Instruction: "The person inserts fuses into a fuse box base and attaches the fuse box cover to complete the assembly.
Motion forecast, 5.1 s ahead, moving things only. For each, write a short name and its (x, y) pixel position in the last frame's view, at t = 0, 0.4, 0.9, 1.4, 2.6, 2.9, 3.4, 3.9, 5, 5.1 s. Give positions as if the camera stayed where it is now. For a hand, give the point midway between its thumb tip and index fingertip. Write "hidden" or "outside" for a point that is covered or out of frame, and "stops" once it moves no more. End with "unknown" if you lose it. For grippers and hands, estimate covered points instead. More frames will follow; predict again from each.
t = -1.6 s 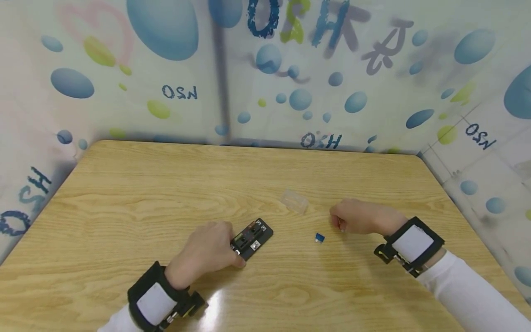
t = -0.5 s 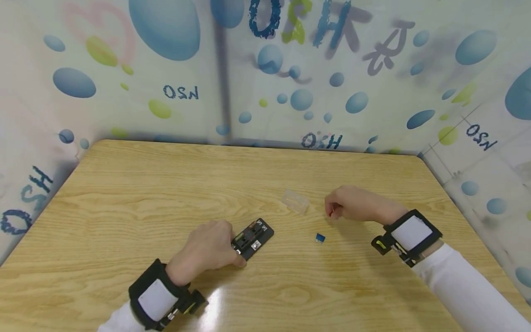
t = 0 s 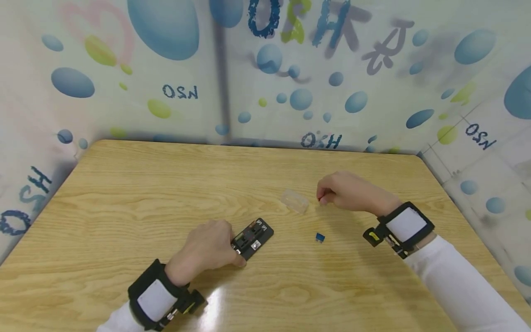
small red blade fuse: (319, 200) (305, 192) (294, 182) (264, 197) (244, 239) (244, 242) hidden hidden hidden hidden
right hand: (316, 201) (301, 192) (290, 182) (259, 196) (241, 240) stops

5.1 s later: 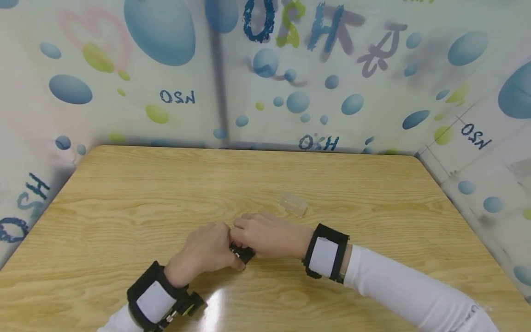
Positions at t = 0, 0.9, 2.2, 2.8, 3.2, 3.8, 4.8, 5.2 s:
right hand: (241, 246) (238, 247) (234, 246) (234, 247) (237, 245) (243, 242) (293, 203) (307, 212)

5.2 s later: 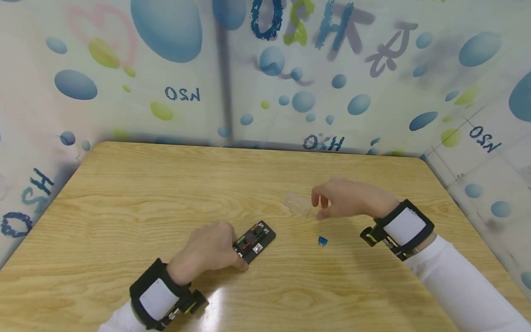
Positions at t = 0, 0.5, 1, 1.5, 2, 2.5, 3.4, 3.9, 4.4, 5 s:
small blue blade fuse: (323, 241) (323, 241) (321, 241) (321, 240) (321, 238) (321, 236) (318, 228) (317, 221) (318, 217) (320, 209)
right hand: (311, 213) (316, 230) (317, 241) (318, 241) (320, 239) (320, 236) (315, 230) (314, 223) (311, 217) (314, 210)

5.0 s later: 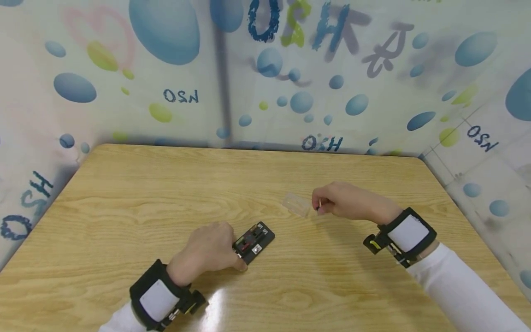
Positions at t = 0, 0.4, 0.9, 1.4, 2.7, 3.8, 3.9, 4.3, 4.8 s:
small blue blade fuse: (318, 209) (313, 206) (304, 199) (297, 197) (260, 210) (254, 232) stops
right hand: (312, 210) (309, 207) (301, 199) (294, 196) (257, 209) (253, 233) stops

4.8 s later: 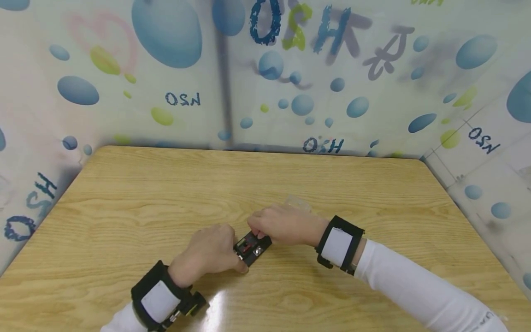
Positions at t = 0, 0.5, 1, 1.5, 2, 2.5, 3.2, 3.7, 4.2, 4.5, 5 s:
right hand: (255, 236) (255, 235) (255, 234) (259, 238) (257, 236) (251, 238) (250, 237) (251, 237) (254, 238) (257, 238) (275, 197)

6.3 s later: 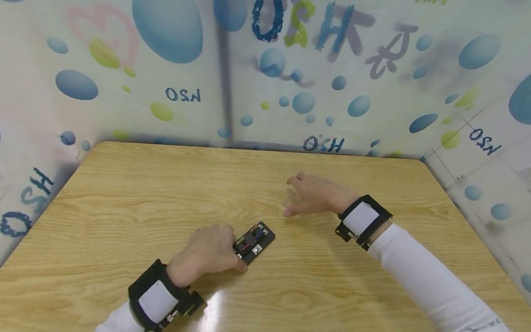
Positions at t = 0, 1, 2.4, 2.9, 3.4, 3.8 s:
clear plastic fuse box cover: (291, 203) (290, 207) (289, 193) (290, 190) (289, 180) (282, 180)
right hand: (281, 197) (281, 209) (282, 191) (285, 188) (282, 180) (275, 179)

